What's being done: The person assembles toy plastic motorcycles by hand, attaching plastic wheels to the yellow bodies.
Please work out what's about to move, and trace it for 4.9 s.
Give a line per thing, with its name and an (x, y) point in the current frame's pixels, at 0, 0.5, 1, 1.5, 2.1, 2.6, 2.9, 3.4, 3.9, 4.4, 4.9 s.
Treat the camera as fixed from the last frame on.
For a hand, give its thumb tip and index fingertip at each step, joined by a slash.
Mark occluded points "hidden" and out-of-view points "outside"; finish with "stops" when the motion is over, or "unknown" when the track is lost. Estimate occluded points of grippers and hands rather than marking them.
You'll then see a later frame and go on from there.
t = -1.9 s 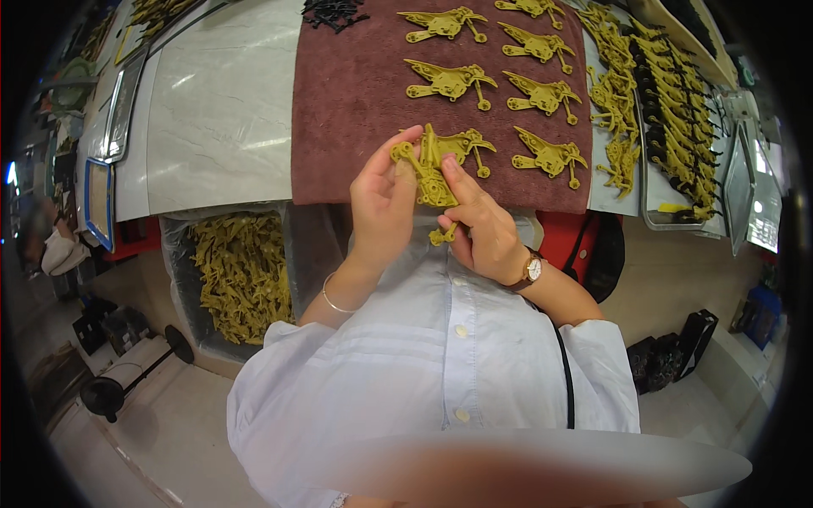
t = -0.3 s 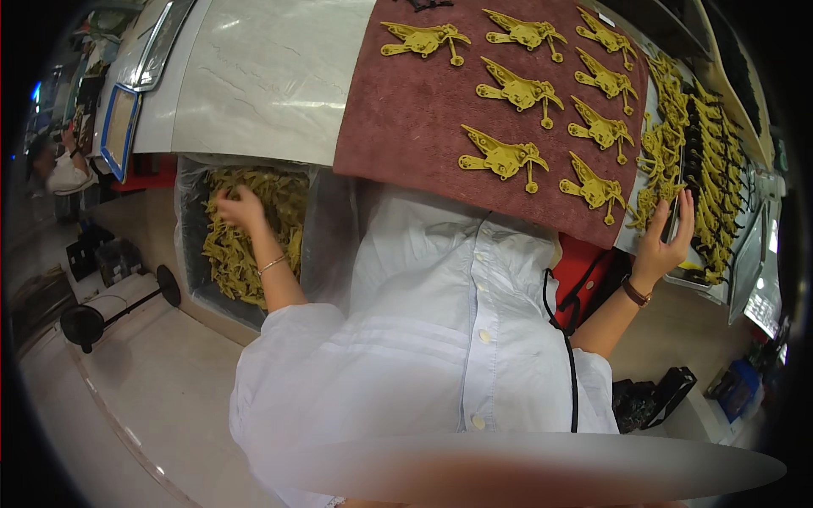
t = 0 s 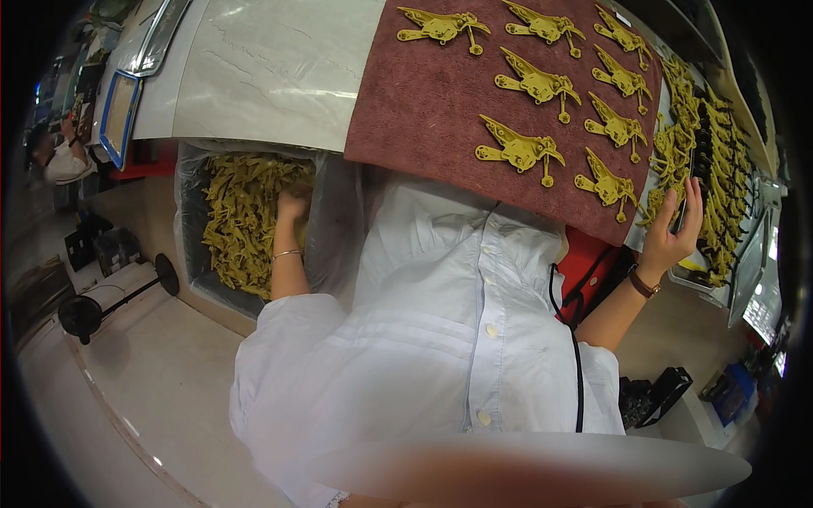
yellow motorcycle body half: hidden (337, 174) (509, 166) (505, 151) (500, 153) (510, 155) (511, 151) (408, 77) (414, 77) (419, 80) (426, 78)
yellow motorcycle body half: hidden (349, 161) (516, 154) (511, 168) (510, 169) (508, 169) (544, 151) (676, 175) (682, 172) (682, 172) hidden
left hand: (310, 193)/(299, 183) (340, 193)/(329, 136) (505, 161)/(500, 126) (490, 152)/(498, 120) (488, 150)/(492, 109) (498, 139)/(517, 122) (492, 127)/(511, 108) (372, 77)/(364, 64) (401, 88)/(390, 61) (401, 92)/(397, 65) (404, 95)/(403, 54)
right hand: (674, 191)/(690, 180) (620, 196)/(632, 165) (569, 212)/(575, 162) (521, 212)/(532, 204) (526, 201)/(541, 200) (515, 200)/(541, 159) (557, 193)/(570, 158) (692, 193)/(701, 175) (677, 232)/(685, 224) (678, 222)/(683, 216) (691, 207)/(698, 204)

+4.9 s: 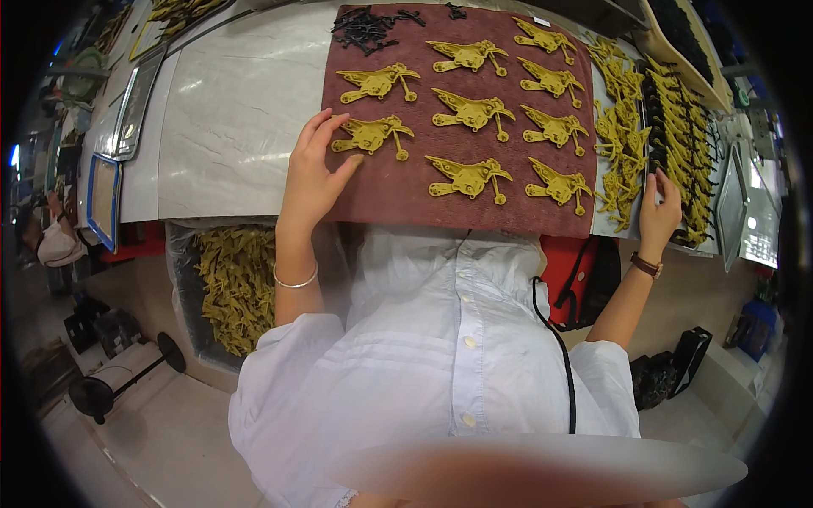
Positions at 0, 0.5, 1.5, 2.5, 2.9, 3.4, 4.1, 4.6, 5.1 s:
bunch of small black plastic parts: (363, 29) (363, 29) (362, 10) (429, 32) hidden hidden hidden hidden hidden
small black plastic handlebar: hidden hidden hidden (352, 21) (394, 52) (397, 61) (389, 60) stops
small black plastic handlebar: hidden hidden hidden hidden hidden hidden (385, 50) (483, 41) (480, 37)
left hand: (355, 154)/(347, 117) (346, 157)/(351, 127) (353, 161)/(357, 122) (353, 19)/(354, 5) (386, 64)/(386, 58) (385, 75)/(395, 64) (373, 52)/(376, 41) (473, 46)/(468, 42) (473, 45)/(463, 42)
right hand: (649, 176)/(655, 170) (450, 39)/(439, 19) (360, 17)/(348, 5) (406, 18)/(402, 29) (403, 106)/(388, 90) (407, 109)/(393, 92) (414, 108)/(397, 80) (477, 82)/(468, 66) (474, 82)/(464, 65)

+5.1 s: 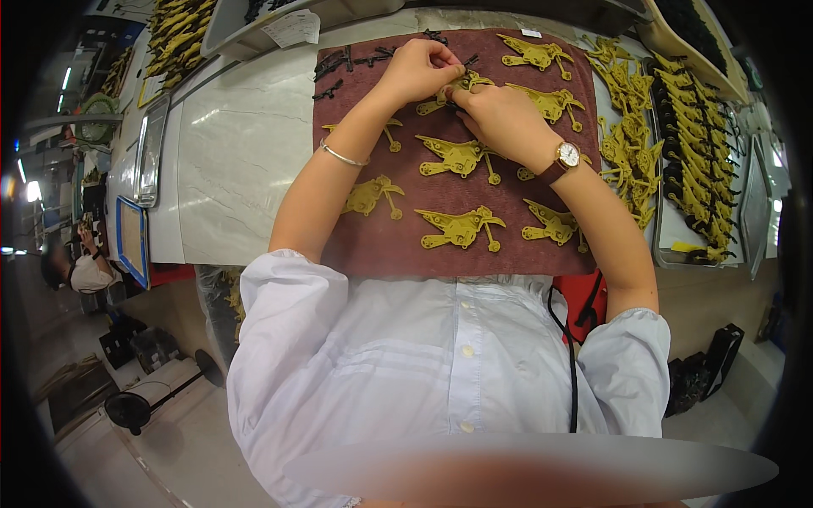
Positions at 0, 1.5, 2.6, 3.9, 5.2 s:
bunch of small black plastic parts: hidden (441, 170) (392, 147) (409, 138) (430, 186)
small black plastic handlebar: hidden (392, 186) (348, 184) (360, 184) (364, 184)
left hand: (462, 73)/(453, 70) (395, 180)/(380, 157) (369, 181)/(362, 162) (362, 209)/(357, 177) (386, 204)/(381, 198)
right hand: (466, 115)/(454, 97) (424, 157)/(408, 165) (361, 168)/(370, 164) (394, 170)/(395, 156) (412, 202)/(416, 189)

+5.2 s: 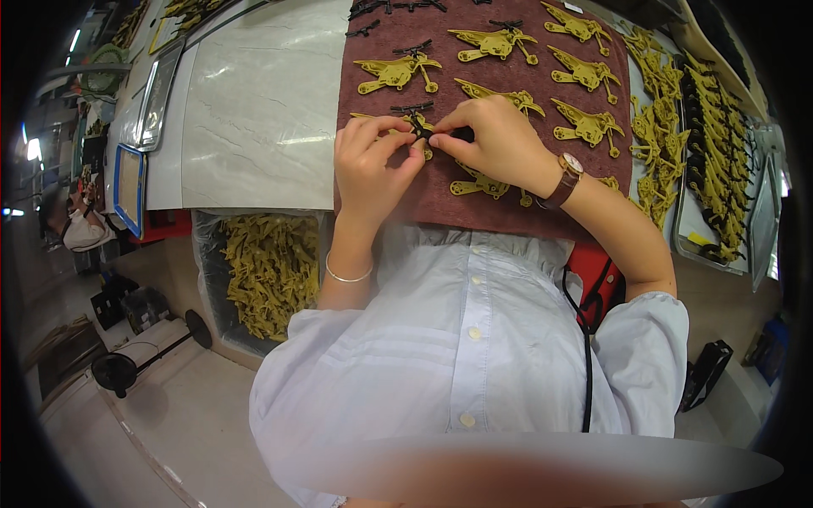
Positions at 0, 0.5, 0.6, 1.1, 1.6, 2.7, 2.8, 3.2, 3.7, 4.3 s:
bunch of small black plastic parts: (462, 133) (543, 93) (550, 78) hidden hidden hidden hidden (564, 107) (581, 136) hidden
small black plastic handlebar: (423, 131) (501, 94) (519, 76) (513, 86) (511, 90) (523, 87) stops
small black plastic handlebar: hidden hidden hidden hidden hidden hidden hidden (548, 94) (534, 129) (502, 156)
left hand: (414, 146)/(410, 139) (484, 120)/(481, 110) (486, 116)/(487, 103) (486, 114)/(485, 98) (487, 115)/(483, 103) (518, 85)/(496, 59) (515, 74)/(499, 51) (543, 101)/(540, 91) (515, 134)/(517, 119) (475, 193)/(480, 159)
right hand: (442, 146)/(446, 136) (511, 101)/(507, 92) (526, 85)/(525, 77) (527, 86)/(523, 79) (523, 85)/(523, 78) (519, 19)/(522, 15) (528, 9)/(531, 17) (545, 63)/(523, 89) (559, 126)/(542, 130) (517, 159)/(520, 146)

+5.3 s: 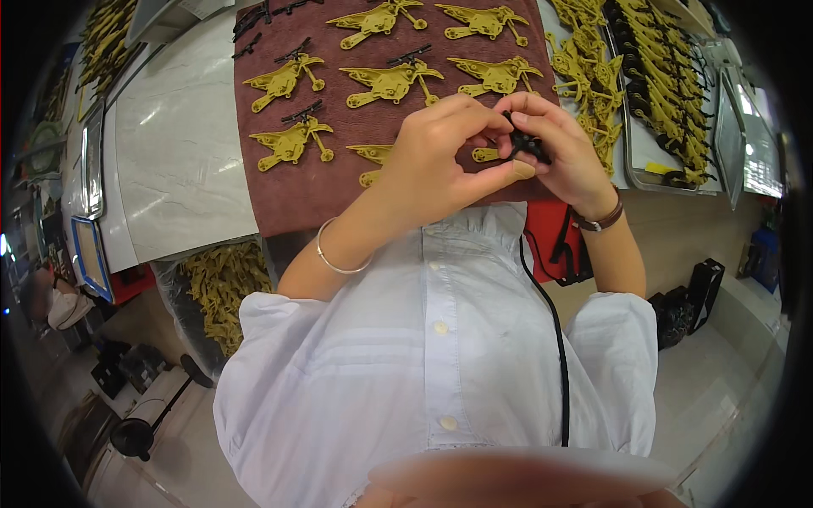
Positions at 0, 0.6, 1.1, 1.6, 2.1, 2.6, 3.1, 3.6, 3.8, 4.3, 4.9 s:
bunch of small black plastic parts: (527, 144) (542, 143) (575, 137) (573, 110) (566, 109) (556, 108) hidden hidden hidden (542, 41) (541, 43)
small black plastic handlebar: (508, 121) (521, 119) (540, 128) (531, 121) stops
small black plastic handlebar: hidden hidden hidden hidden hidden (544, 95) (526, 57) (524, 42) (517, 50) (508, 54) (510, 56)
left hand: (513, 161)/(509, 130) (495, 128)/(495, 114) (518, 134)/(513, 119) (500, 156)/(507, 127) (500, 153)/(505, 129) (539, 104)/(532, 84) (511, 61)/(501, 52) (498, 92)/(495, 61) (486, 90)/(484, 60) stops
right hand: (516, 115)/(491, 113) (557, 116)/(538, 121) (538, 131)/(541, 123) (540, 126)/(543, 119) (555, 99)/(550, 93) (555, 47)/(505, 57) (545, 62)/(524, 59) (532, 39)/(528, 38) (524, 46)/(528, 39) (519, 54)/(518, 46) (521, 61)/(515, 46)

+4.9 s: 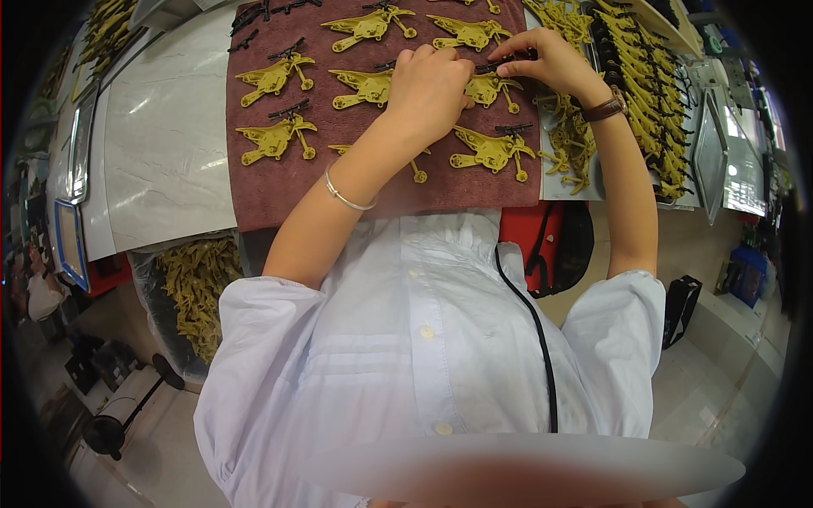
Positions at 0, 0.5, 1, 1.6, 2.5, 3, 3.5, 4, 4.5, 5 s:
small black plastic handlebar: hidden hidden (494, 1) (482, 15) stops
left hand: (463, 100)/(465, 74) (490, 74)/(487, 44) (488, 14)/(480, 0) (453, 44)/(456, 25) (457, 37)/(456, 21) (450, 0)/outside (447, 4)/outside (450, 5)/outside (447, 6)/outside outside
right hand: (501, 73)/(496, 59) (525, 26)/(493, 28) (520, 12)/(494, 6) (496, 18)/(495, 14) outside outside outside outside outside outside

